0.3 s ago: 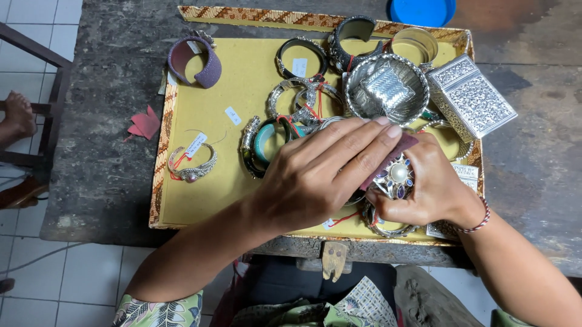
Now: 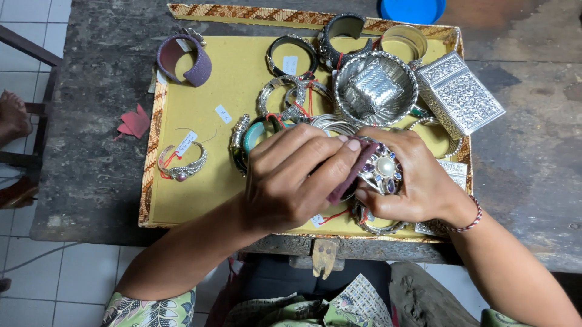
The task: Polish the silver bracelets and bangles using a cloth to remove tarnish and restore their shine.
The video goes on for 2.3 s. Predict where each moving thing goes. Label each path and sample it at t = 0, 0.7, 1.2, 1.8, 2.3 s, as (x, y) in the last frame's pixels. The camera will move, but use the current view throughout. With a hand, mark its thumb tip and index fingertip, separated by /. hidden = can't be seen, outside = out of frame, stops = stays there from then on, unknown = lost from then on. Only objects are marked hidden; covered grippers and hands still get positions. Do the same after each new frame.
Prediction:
purple polishing cloth: (355, 171) (366, 162) (353, 173) (356, 156) (364, 151)
silver cuff with pearl and blue gems: (383, 171) (387, 163) (383, 164) (375, 160) (386, 170)
left hand: (359, 155)/(354, 145) (364, 151)/(373, 128) (352, 158)/(368, 139) (348, 152)/(358, 139) (358, 152)/(358, 150)
right hand: (359, 191)/(368, 174) (350, 193)/(368, 169) (343, 195)/(356, 150) (347, 184)/(372, 146) (357, 193)/(381, 126)

